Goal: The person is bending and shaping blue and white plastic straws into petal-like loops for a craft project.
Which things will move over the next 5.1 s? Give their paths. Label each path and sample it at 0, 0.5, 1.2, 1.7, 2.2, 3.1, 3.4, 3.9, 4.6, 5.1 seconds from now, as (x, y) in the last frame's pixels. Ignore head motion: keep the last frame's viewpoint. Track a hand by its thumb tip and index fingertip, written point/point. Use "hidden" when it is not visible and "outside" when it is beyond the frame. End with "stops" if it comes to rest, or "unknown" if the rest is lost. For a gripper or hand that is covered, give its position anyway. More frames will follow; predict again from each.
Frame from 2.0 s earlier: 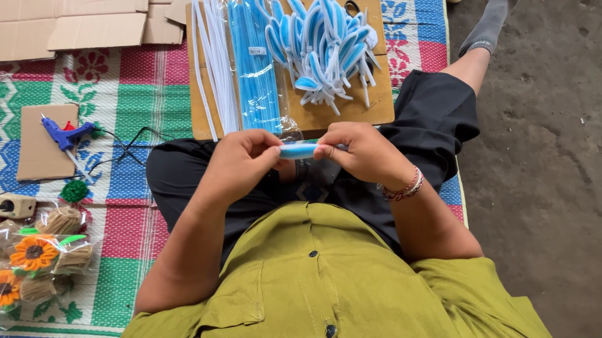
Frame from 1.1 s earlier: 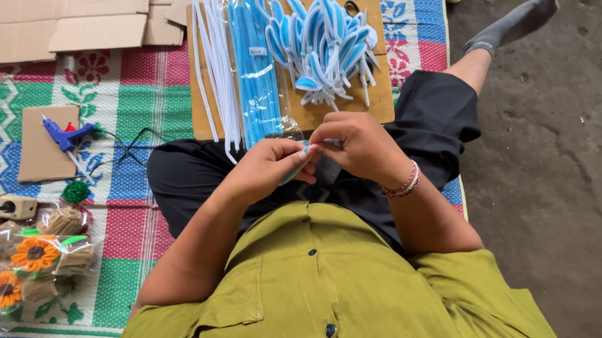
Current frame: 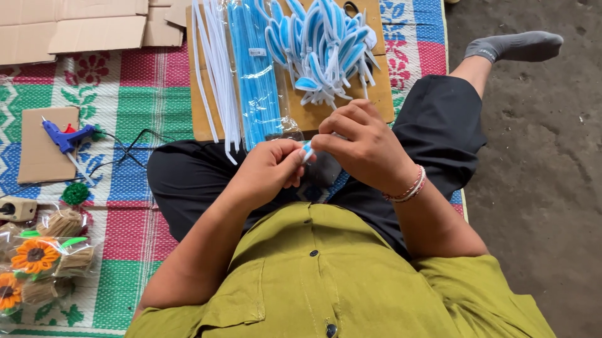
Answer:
blue and white pipe cleaner petal: (307, 152) (308, 150) (301, 132) (303, 147) (303, 146) (307, 145) (310, 145) (309, 148) (305, 157) (310, 151)
left hand: (303, 152)/(312, 164) (304, 159)/(307, 170) (291, 135)/(297, 140) (299, 154)/(299, 158) (292, 154)/(302, 159) (292, 151)/(299, 156) (295, 142)/(300, 148) (294, 156)/(306, 161) (293, 155)/(304, 164) (297, 156)/(309, 159)
right hand: (318, 131)/(314, 145) (321, 137)/(321, 146) (299, 139)/(303, 144) (306, 141)/(307, 142) (314, 142)/(302, 141) (312, 144)/(311, 132) (323, 139)/(328, 157) (322, 139)/(319, 139) (311, 158)/(315, 154) (327, 140)/(330, 158)

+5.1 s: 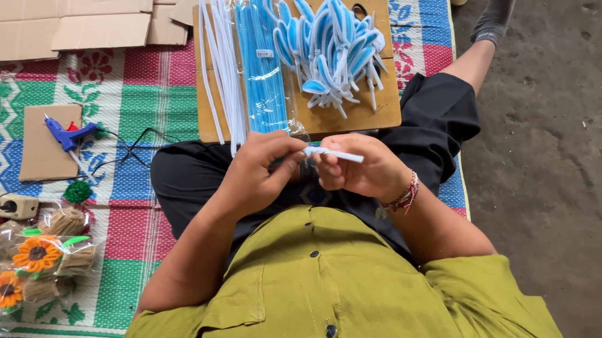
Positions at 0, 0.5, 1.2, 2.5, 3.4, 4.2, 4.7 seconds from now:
blue and white pipe cleaner petal: (314, 151) (314, 148) (308, 146) (314, 147) (315, 155) (326, 63) (319, 50)
left hand: (301, 156)/(313, 159) (296, 151)/(308, 155) (301, 149)/(309, 139) (307, 146)/(309, 149) (303, 138)/(304, 142) (267, 120)/(270, 113) (279, 139)/(275, 126)
right hand: (331, 140)/(334, 158) (327, 147)/(324, 148) (337, 129)/(335, 149) (318, 143)/(315, 145) (313, 149)/(313, 150) (337, 81)/(335, 74) (290, 136)/(290, 128)

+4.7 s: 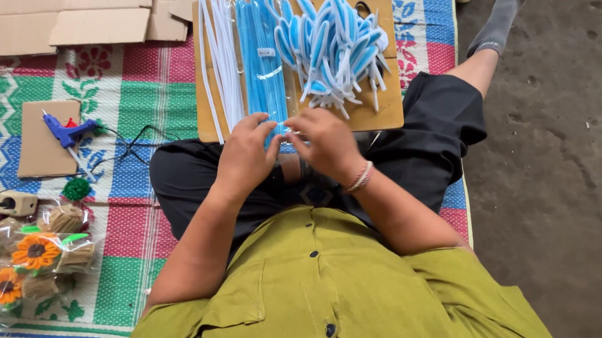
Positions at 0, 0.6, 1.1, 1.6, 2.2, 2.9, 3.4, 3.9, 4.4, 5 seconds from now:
white pipe cleaner: (204, 76) (195, 79) (182, 100) (183, 92) (237, 106) (336, 131) (299, 175) (291, 157) (296, 161) (273, 140)
left hand: (279, 137)/(274, 124) (240, 137)/(231, 120) (228, 128)/(228, 114) (222, 142)/(210, 117) (226, 137)/(222, 141) (254, 199)/(269, 205) (237, 142)/(247, 132) (283, 121)/(296, 110) (292, 127)/(304, 121) (247, 110)/(258, 117)
right hand: (289, 134)/(289, 126) (278, 151)/(278, 143) (283, 151)/(280, 145) (282, 154)/(280, 149) (278, 154)/(277, 136) (393, 89)/(374, 89) (355, 107)/(350, 102) (297, 137)/(297, 130) (294, 140)/(294, 137) (287, 156)/(286, 162)

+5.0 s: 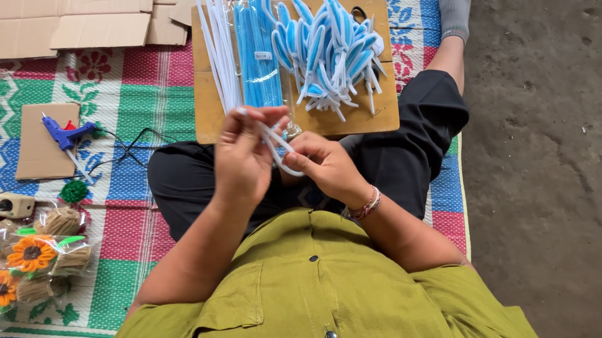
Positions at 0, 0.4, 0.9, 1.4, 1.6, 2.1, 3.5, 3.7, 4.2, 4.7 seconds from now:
white pipe cleaner: (272, 144) (273, 149) (273, 150) (263, 158) (272, 163) (278, 147) (271, 133) (273, 135) (277, 135) (280, 125)
left hand: (246, 112)/(258, 120) (224, 105)/(232, 112) (226, 103)/(235, 110) (236, 103)/(240, 101) (254, 109)/(261, 105) (273, 122)/(280, 119) (261, 112)/(269, 122) (263, 114)/(276, 124) (272, 118)/(284, 128) (264, 121)/(271, 118)
right hand: (286, 158)/(285, 165) (292, 155)/(290, 171) (292, 163)/(288, 162) (276, 208)/(270, 187) (278, 187)/(267, 187) (280, 166)/(280, 162) (277, 146)/(281, 147) (276, 144)/(274, 122) (280, 143)/(274, 153) (293, 122)/(289, 135)

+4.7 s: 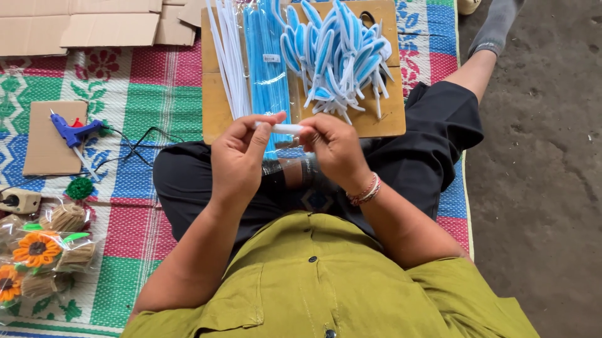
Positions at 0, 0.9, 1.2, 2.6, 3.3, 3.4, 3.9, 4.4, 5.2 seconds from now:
white pipe cleaner: (285, 129) (287, 137) (293, 145) (296, 166) (301, 180) (300, 178) (295, 144) (288, 138) (293, 139)
left hand: (270, 125)/(276, 121) (281, 152)/(285, 144) (288, 158)/(289, 155) (293, 182)/(296, 181) (300, 185)/(308, 192) (297, 182)/(307, 187) (287, 163)/(287, 161) (274, 168)/(272, 140) (279, 153)/(276, 146)
right hand: (297, 126)/(293, 139) (296, 139)/(295, 133) (289, 149)/(291, 150) (317, 154)/(314, 155) (311, 168)/(301, 161) (311, 165)/(302, 155) (308, 142)/(310, 119) (308, 176)/(307, 175) (291, 149)/(309, 158)

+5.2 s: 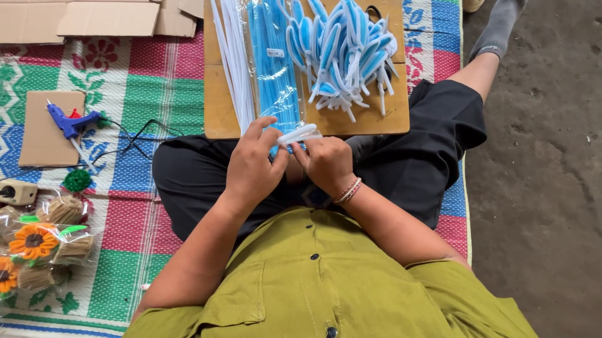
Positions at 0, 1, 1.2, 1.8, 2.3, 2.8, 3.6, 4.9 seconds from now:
white pipe cleaner: (296, 134) (295, 132) (290, 126) (292, 128) (281, 120) (283, 125) (286, 122) (269, 119)
bunch of blue pipe cleaners: (275, 80) (275, 80) (275, 80) (275, 80) (274, 89) (277, 101) (286, 140) (285, 65)
left hand: (282, 147)/(279, 141) (281, 153)/(283, 134) (283, 150)/(281, 131) (284, 147)/(293, 136) (279, 133)/(285, 131) (280, 136)/(286, 132) (279, 136)/(286, 131) (286, 142)/(280, 126)
right hand: (293, 144)/(312, 154) (295, 145)/(305, 153) (292, 147)/(306, 155) (290, 142)/(303, 153) (302, 152)/(301, 147) (289, 150)/(286, 159) (290, 179)/(289, 184) (295, 89)/(287, 93)

